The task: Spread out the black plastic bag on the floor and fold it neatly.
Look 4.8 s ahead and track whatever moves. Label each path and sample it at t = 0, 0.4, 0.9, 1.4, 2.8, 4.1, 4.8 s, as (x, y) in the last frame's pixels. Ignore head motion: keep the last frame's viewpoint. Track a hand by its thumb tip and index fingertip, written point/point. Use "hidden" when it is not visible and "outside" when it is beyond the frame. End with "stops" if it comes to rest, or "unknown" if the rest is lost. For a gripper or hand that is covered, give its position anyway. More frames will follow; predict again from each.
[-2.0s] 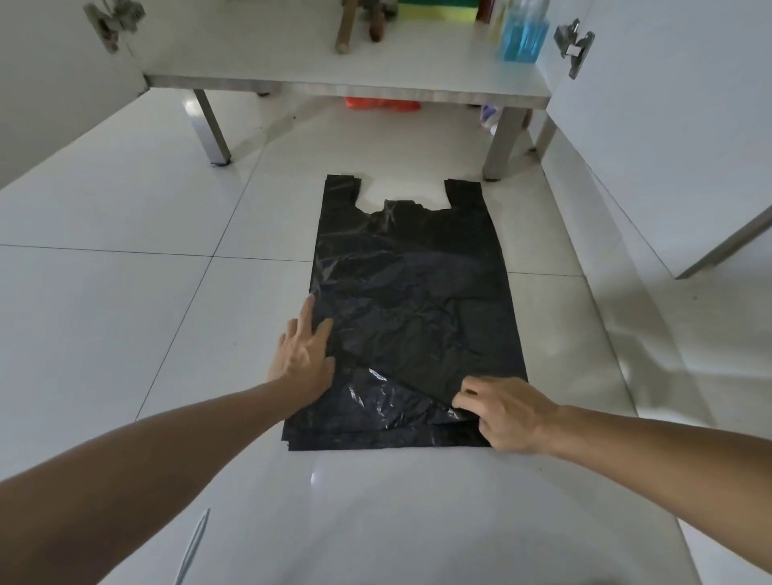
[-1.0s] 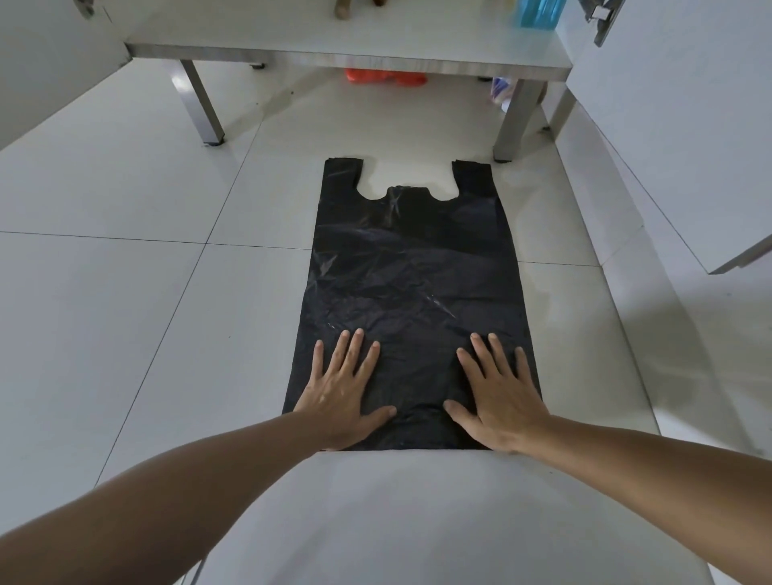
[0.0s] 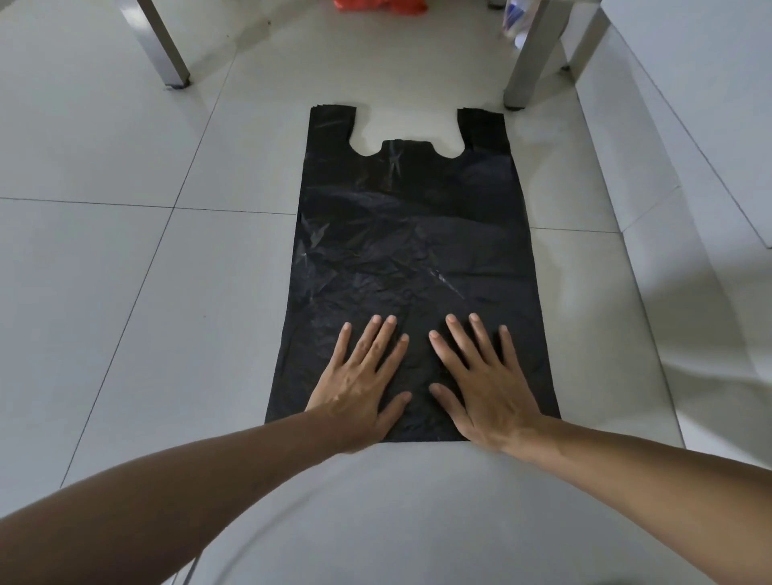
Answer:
black plastic bag stack: (410, 283) (412, 284) (413, 285) (411, 292) (408, 261) (416, 258) (415, 257)
left hand: (407, 390)/(400, 335) (389, 386)/(373, 328) (382, 305)/(369, 256) (393, 239)/(371, 201) (381, 166)/(354, 133) (420, 194)/(408, 158) (420, 195)/(408, 158)
right hand: (432, 382)/(437, 335) (464, 377)/(474, 328) (463, 302)/(469, 261) (439, 228)/(454, 200) (436, 213)/(450, 184) (460, 157)/(480, 141) (500, 123)/(510, 120)

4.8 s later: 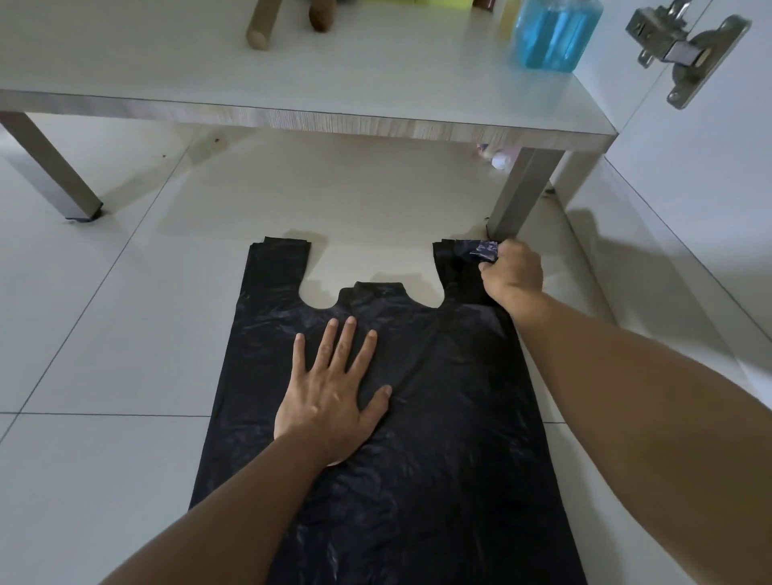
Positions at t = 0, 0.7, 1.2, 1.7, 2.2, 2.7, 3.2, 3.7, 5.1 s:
black plastic bag stack: (386, 456) (388, 454) (388, 457) (389, 465) (385, 497) (385, 548) (382, 561) (383, 574) outside
left hand: (388, 384)/(371, 324) (389, 381)/(371, 322) (389, 381)/(371, 323) (376, 377)/(355, 320) (360, 415)/(330, 352) (313, 502)/(291, 419) outside/(300, 499) outside outside
right hand: (487, 263)/(497, 257) (480, 250)/(481, 247) (449, 285)/(469, 261) (420, 347)/(441, 306) (419, 345)/(439, 305) (438, 455)/(451, 391) (449, 532)/(461, 449) outside/(498, 563) outside

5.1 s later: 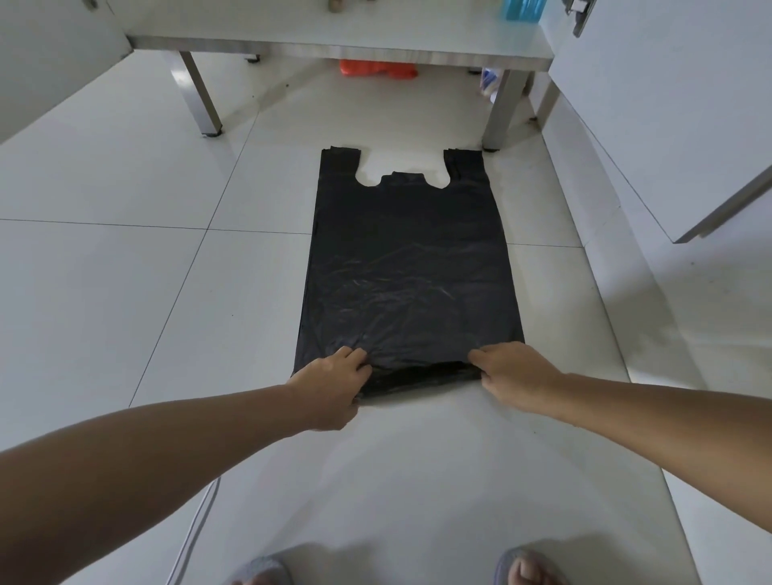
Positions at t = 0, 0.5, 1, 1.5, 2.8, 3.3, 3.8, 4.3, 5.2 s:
black plastic bag stack: (410, 287) (411, 284) (412, 282) (402, 310) (405, 279) (403, 276) (403, 276) (404, 271) (407, 280)
left hand: (361, 395)/(371, 366) (354, 380)/(362, 369) (345, 368)/(347, 369) (365, 384)/(342, 390) (447, 231)/(443, 202) (446, 232)/(444, 201) (446, 232)/(441, 201) (447, 233)/(446, 205) (433, 226)/(431, 200)
right hand: (490, 365)/(475, 364) (492, 386)/(469, 370) (487, 388)/(467, 372) (472, 406)/(466, 400) (478, 182)/(479, 167) (465, 179)/(474, 168) (473, 164)/(479, 163) (470, 195)/(467, 183) (462, 199)/(468, 186)

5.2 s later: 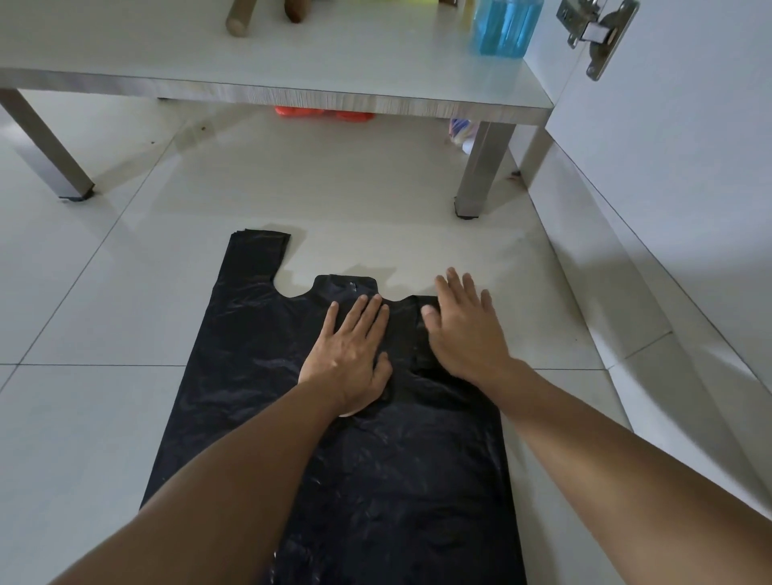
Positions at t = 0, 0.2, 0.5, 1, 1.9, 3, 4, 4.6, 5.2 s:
black plastic bag stack: (347, 437) (346, 436) (357, 430) (348, 426) (345, 446) (343, 471) (342, 490) stops
left hand: (386, 351)/(385, 300) (380, 349)/(381, 300) (332, 312)/(321, 277) (244, 274)/(217, 253) (184, 338)/(233, 336) (282, 341)/(268, 296) (243, 355)/(212, 303) (231, 376)/(213, 336) (224, 374)/(215, 344)
right hand: (430, 303)/(438, 277) (414, 329)/(431, 293) (408, 330)/(430, 291) (409, 331)/(432, 290) (407, 334)/(431, 292) (413, 334)/(429, 298) (451, 358)/(466, 335) (435, 390)/(459, 352) (443, 379)/(451, 349)

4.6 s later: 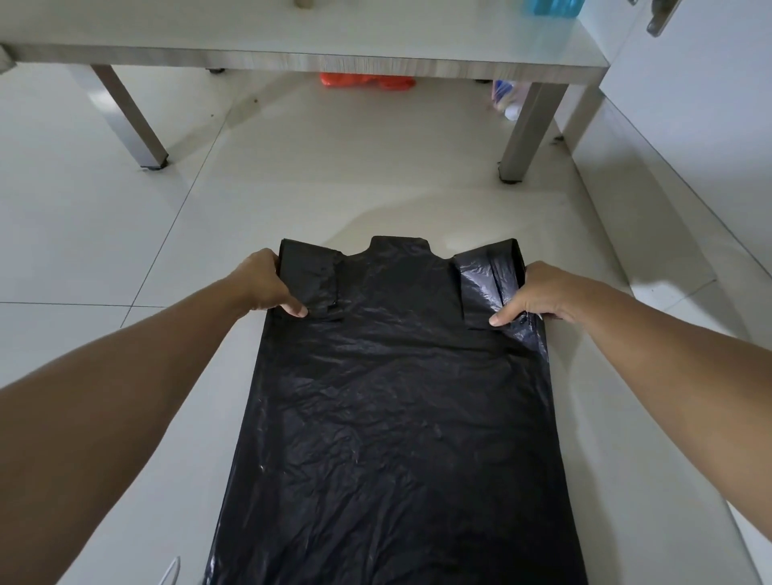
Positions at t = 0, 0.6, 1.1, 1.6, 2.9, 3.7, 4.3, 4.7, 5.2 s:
black plastic bag stack: (401, 416) (402, 416) (396, 444) (398, 446) (403, 484) (406, 499) (406, 500) (405, 509) (402, 514)
left hand: (306, 317)/(290, 283) (301, 316)/(290, 291) (278, 321)/(277, 318) (263, 339)/(285, 314) (269, 345)/(280, 312) (280, 359)/(283, 314) (341, 383)/(332, 327) (287, 412)/(294, 300) (284, 421)/(260, 339)
right hand: (485, 333)/(504, 304) (493, 324)/(499, 299) (522, 337)/(506, 331) (513, 336)/(518, 346) (514, 348)/(525, 330) (524, 361)/(528, 330) (464, 372)/(482, 329) (519, 409)/(519, 305) (526, 400)/(538, 355)

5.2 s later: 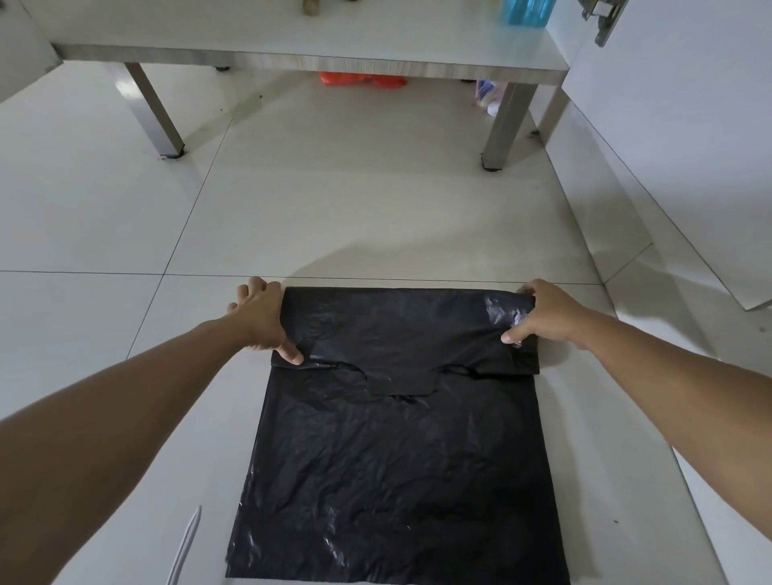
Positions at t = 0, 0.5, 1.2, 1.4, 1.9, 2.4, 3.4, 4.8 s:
black plastic bag stack: (403, 437) (397, 440) (404, 444) (406, 441) (418, 431) (411, 440) (415, 396) (416, 417)
left hand: (303, 365)/(280, 300) (304, 368)/(278, 330) (311, 371)/(289, 349) (308, 366)/(285, 321) (306, 369)/(303, 326) (305, 372)/(275, 286) (303, 354)/(295, 340) (301, 346)/(283, 323)
right hand: (503, 345)/(513, 310) (499, 360)/(502, 344) (502, 384)/(505, 354) (504, 378)/(504, 348) (507, 363)/(510, 329) (509, 386)/(521, 371) (517, 338)/(524, 329) (509, 352)/(529, 339)

